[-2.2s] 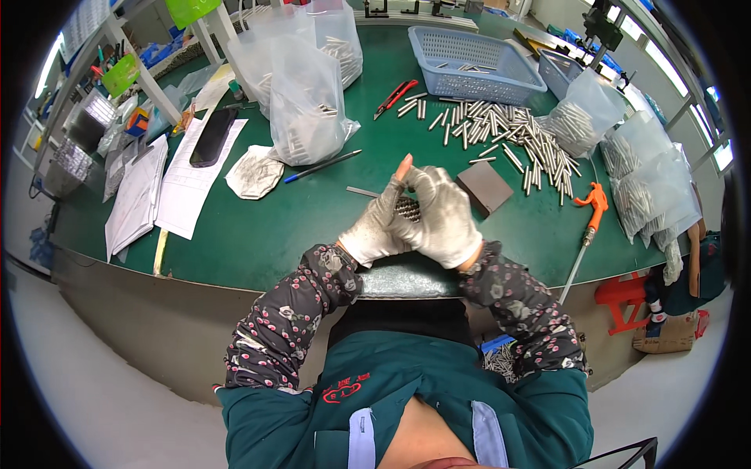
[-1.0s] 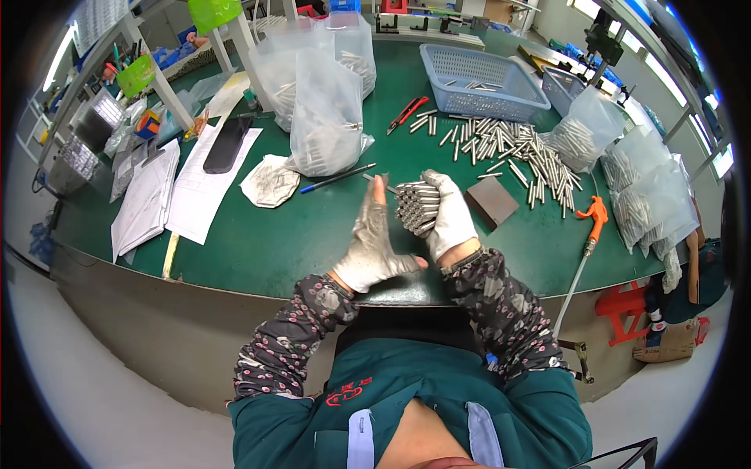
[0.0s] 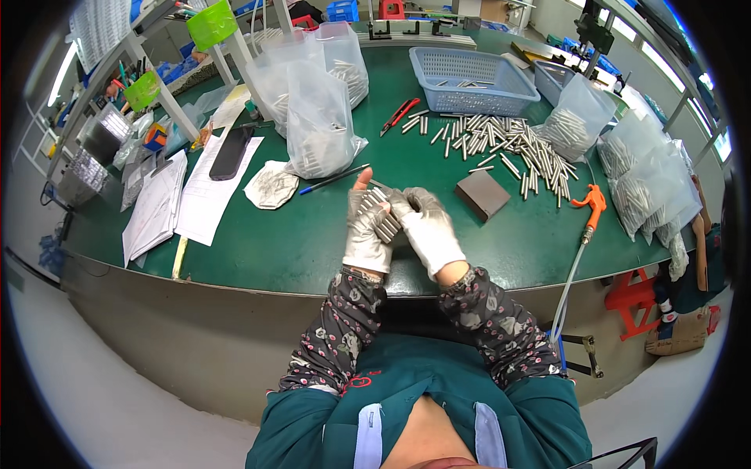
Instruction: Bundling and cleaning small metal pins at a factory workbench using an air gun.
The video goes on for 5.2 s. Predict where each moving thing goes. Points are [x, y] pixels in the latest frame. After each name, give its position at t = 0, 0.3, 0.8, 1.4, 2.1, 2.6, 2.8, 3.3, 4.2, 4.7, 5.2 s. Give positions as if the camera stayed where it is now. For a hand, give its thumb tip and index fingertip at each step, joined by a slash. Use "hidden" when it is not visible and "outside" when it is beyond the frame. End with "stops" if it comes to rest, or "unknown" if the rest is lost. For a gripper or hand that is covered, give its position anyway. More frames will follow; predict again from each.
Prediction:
bundle of metal pins: [380, 215] [395, 222] [392, 226] [392, 222] [391, 223] [385, 221] [385, 219] [385, 218] [383, 221] [390, 223] [389, 223]
left hand: [385, 208]/[370, 170] [411, 239]/[400, 180] [404, 248]/[375, 168] [405, 242]/[384, 170] [404, 244]/[385, 172] [400, 245]/[372, 169] [400, 244]/[372, 169] [401, 242]/[375, 169] [403, 246]/[379, 173] [408, 252]/[386, 175] [407, 246]/[389, 177]
right hand: [393, 199]/[399, 198] [417, 218]/[411, 206] [412, 230]/[404, 222] [411, 226]/[405, 217] [408, 230]/[405, 220] [403, 230]/[398, 217] [402, 228]/[397, 216] [402, 227]/[398, 214] [400, 236]/[394, 216] [409, 231]/[406, 222] [416, 225]/[410, 221]

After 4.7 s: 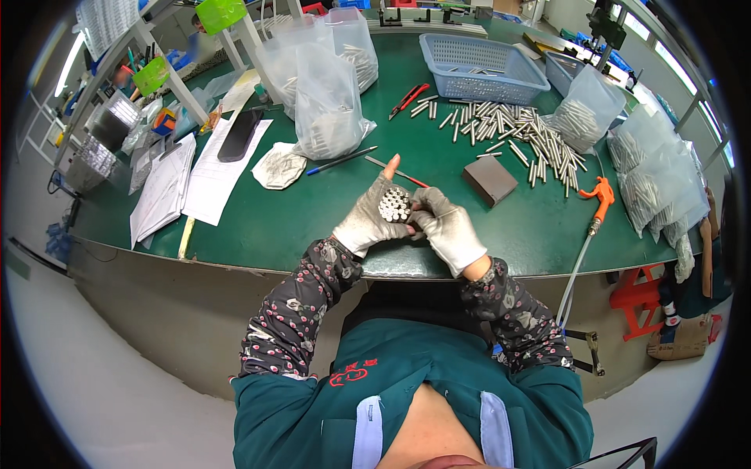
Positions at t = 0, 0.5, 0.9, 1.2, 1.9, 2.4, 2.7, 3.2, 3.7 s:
single metal pin: hidden [413, 217] [412, 232] [407, 232] [411, 207] [410, 210] [418, 213] [431, 218] [490, 72]
right hand: [414, 214]/[411, 204] [421, 208]/[415, 205] [418, 209]/[411, 209] [415, 210]/[411, 210] [417, 214]/[415, 213] [419, 215]/[418, 204] [417, 217]/[414, 206] [439, 191]/[436, 189] [495, 70]/[498, 68]

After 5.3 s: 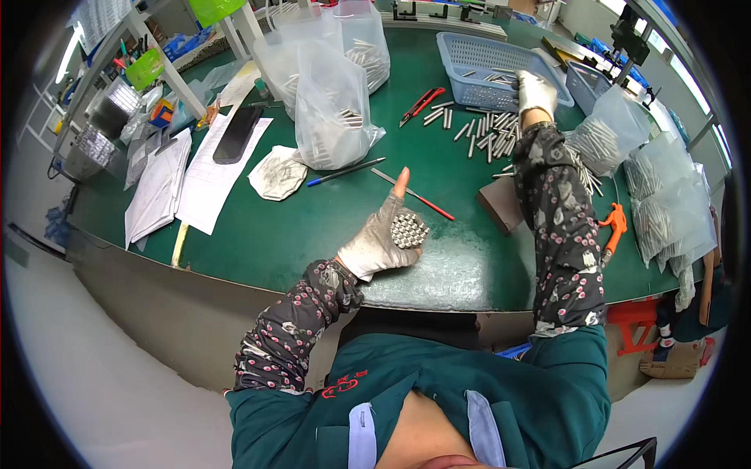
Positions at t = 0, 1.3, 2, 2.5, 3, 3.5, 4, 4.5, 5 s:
left hand: [417, 259]/[400, 171] [413, 258]/[400, 173] [413, 247]/[430, 194] [420, 255]/[410, 175] [420, 256]/[422, 178] [421, 257]/[429, 210] [421, 257]/[422, 188] [413, 257]/[409, 179] [415, 260]/[404, 176]
right hand: [515, 72]/[511, 77] [408, 243]/[407, 212] [407, 229]/[400, 216] [413, 214]/[410, 202] [411, 224]/[407, 213] [410, 225]/[405, 213] [415, 224]/[407, 202] [421, 202]/[420, 191] [520, 73]/[522, 65]

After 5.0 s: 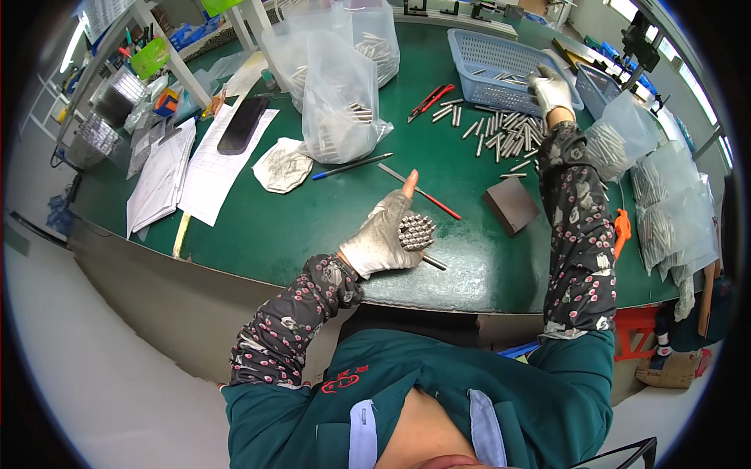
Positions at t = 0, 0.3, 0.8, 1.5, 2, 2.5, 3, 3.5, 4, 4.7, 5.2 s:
left hand: [419, 258]/[411, 173] [413, 256]/[405, 168] [419, 253]/[398, 162] [418, 256]/[406, 172] [407, 259]/[400, 179] [411, 245]/[408, 163] [415, 252]/[413, 169] [416, 247]/[417, 165] [415, 248]/[423, 178] stops
right hand: [530, 73]/[532, 66] [455, 153]/[454, 143] [406, 207]/[413, 204] [440, 149]/[439, 140] [518, 102]/[516, 93] [449, 239]/[449, 235] [427, 230]/[422, 212] [429, 227]/[424, 205] [419, 233]/[414, 220] [418, 228]/[417, 216] [530, 70]/[531, 64]

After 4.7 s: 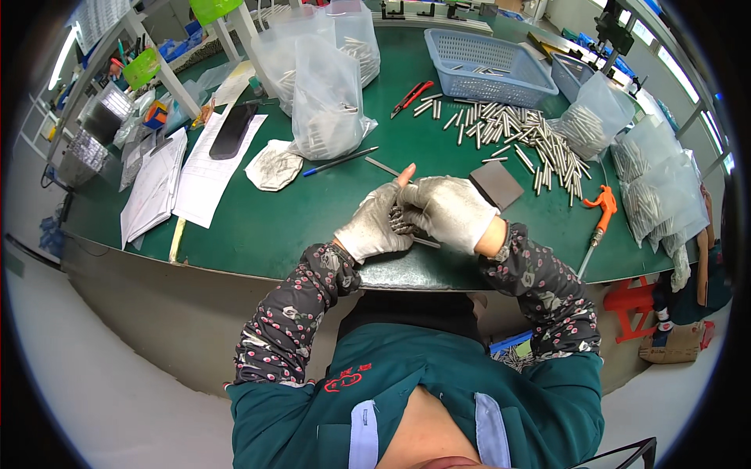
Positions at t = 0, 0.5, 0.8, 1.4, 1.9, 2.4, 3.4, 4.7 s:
bundle of metal pins: [401, 219] [403, 219] [401, 219] [403, 221] [404, 222] [396, 232] [392, 231] [400, 213]
left hand: [412, 240]/[409, 166] [406, 241]/[406, 168] [405, 241]/[404, 166] [412, 240]/[418, 200] [411, 240]/[419, 205] [408, 237]/[421, 191] [405, 246]/[414, 210] [405, 233]/[409, 205]
right hand: [409, 214]/[407, 203] [506, 61]/[507, 55] [489, 76]/[486, 66] [400, 215]/[398, 207] [410, 209]/[402, 200] [400, 216]/[400, 210] [404, 225]/[394, 215] [433, 224]/[436, 224]

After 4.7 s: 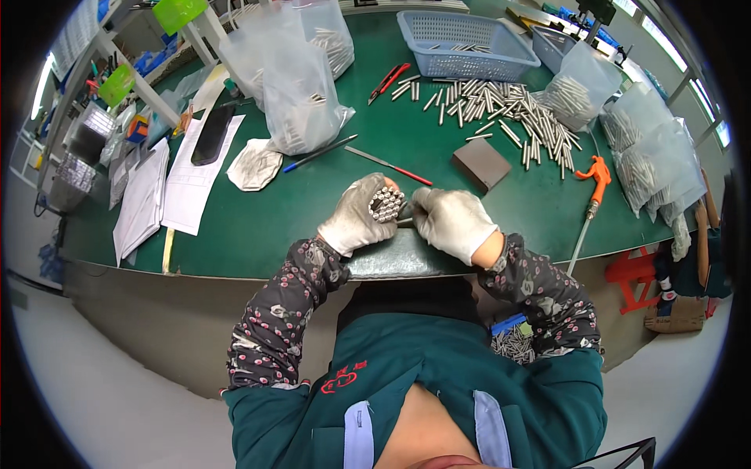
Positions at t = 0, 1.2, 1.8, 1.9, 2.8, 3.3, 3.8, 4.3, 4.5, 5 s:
left hand: [393, 225]/[394, 196] [400, 229]/[373, 143] [400, 227]/[381, 148] [400, 228]/[382, 150] [395, 225]/[384, 150] [395, 225]/[389, 153] [402, 225]/[385, 146] [402, 227]/[388, 146] [399, 224]/[388, 149] [399, 229]/[381, 150]
right hand: [420, 213]/[424, 212] [392, 209]/[391, 183] [395, 209]/[397, 182] [395, 210]/[398, 182] [393, 207]/[396, 181] [394, 207]/[397, 179] [403, 214]/[400, 179] [398, 219]/[383, 207] [403, 205]/[391, 194] [494, 28]/[493, 29]

